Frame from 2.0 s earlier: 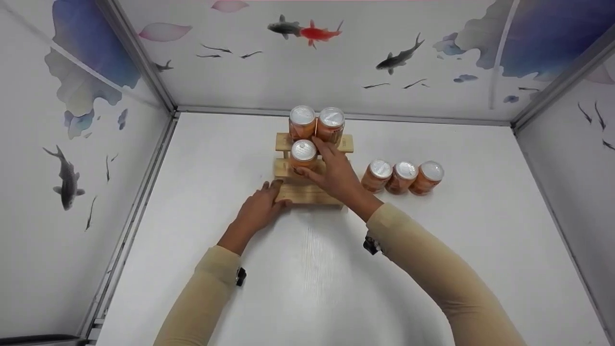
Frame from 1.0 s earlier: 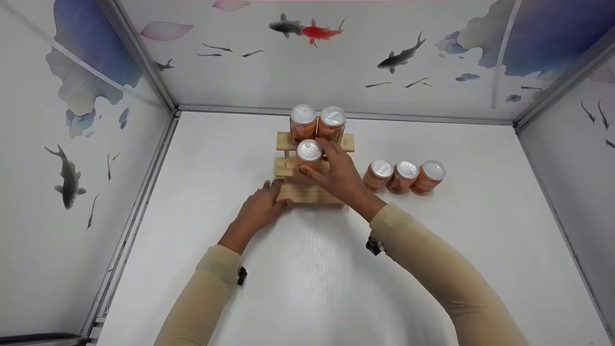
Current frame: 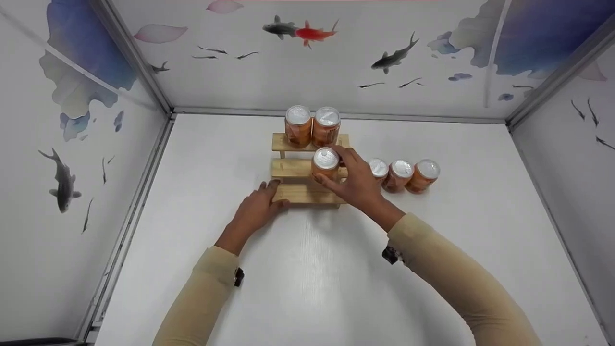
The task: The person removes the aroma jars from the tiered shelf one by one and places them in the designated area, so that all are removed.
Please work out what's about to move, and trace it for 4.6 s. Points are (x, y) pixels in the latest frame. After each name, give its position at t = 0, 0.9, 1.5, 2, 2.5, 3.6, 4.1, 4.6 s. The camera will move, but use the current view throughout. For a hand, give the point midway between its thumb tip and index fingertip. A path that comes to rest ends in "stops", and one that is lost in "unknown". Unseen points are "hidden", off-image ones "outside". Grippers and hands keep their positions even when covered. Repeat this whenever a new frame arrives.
orange jar with silver lid: (325, 163) (350, 173) (363, 181) (368, 190) (372, 194) stops
right hand: (328, 163) (352, 172) (365, 180) (370, 189) (373, 195) stops

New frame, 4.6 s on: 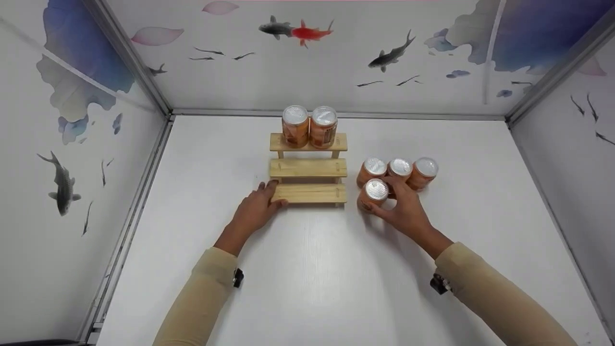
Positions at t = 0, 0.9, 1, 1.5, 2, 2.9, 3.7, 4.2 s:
right hand: (376, 195) (380, 183) (379, 180) (369, 167) (355, 154) (339, 139) (331, 127) (331, 121)

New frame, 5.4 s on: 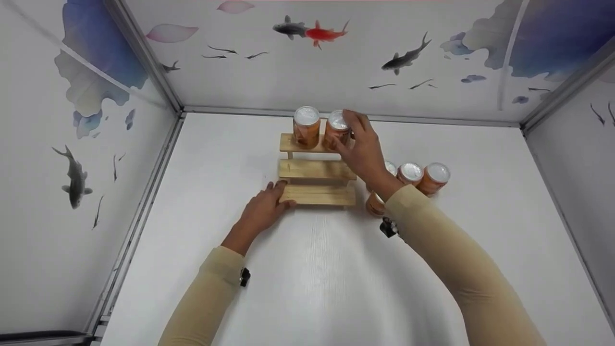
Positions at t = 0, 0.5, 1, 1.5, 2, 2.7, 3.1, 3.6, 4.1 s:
orange jar with silver lid: (337, 129) (344, 130) (355, 136) (369, 147) (383, 155) (408, 168) (415, 176) (420, 184) (422, 188)
right hand: (341, 126) (347, 128) (358, 133) (371, 145) (385, 154) (412, 166) (418, 176) (421, 183) (424, 186)

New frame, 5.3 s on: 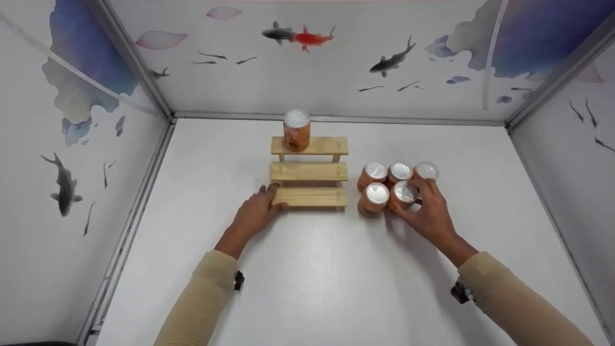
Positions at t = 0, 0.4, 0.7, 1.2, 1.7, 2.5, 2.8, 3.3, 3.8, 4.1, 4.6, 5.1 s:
right hand: (404, 197) (403, 198) (403, 199) (403, 198) (404, 196) (397, 175) (387, 167) (359, 155) (336, 147) (326, 143) (313, 137) (302, 131)

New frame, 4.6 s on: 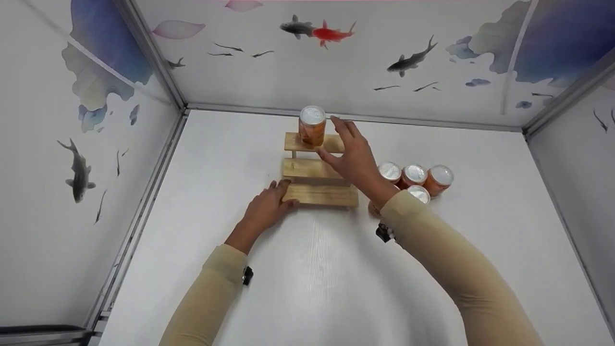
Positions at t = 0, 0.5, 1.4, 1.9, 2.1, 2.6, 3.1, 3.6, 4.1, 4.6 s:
orange jar with silver lid: (312, 126) (311, 126) (311, 125) (314, 126) (316, 126) (329, 129) (349, 133) (369, 140) (383, 146) (397, 154)
right hand: (328, 135) (317, 128) (314, 124) (317, 124) (320, 124) (333, 128) (354, 131) (374, 138) (388, 143) (403, 151)

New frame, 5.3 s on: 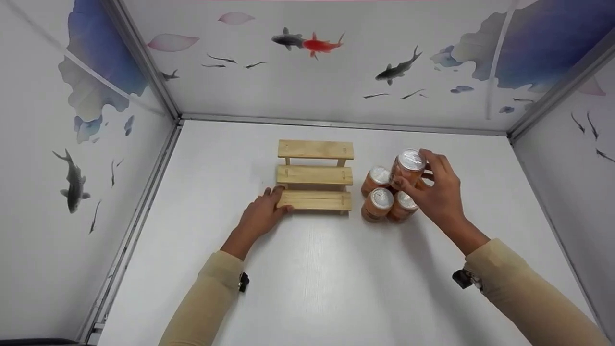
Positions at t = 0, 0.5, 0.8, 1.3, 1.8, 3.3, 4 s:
orange jar with silver lid: (406, 169) (422, 176) (432, 179) (438, 185) (442, 189) (432, 204) (431, 205)
right hand: (412, 167) (428, 174) (437, 177) (445, 183) (448, 187) (435, 203) (433, 205)

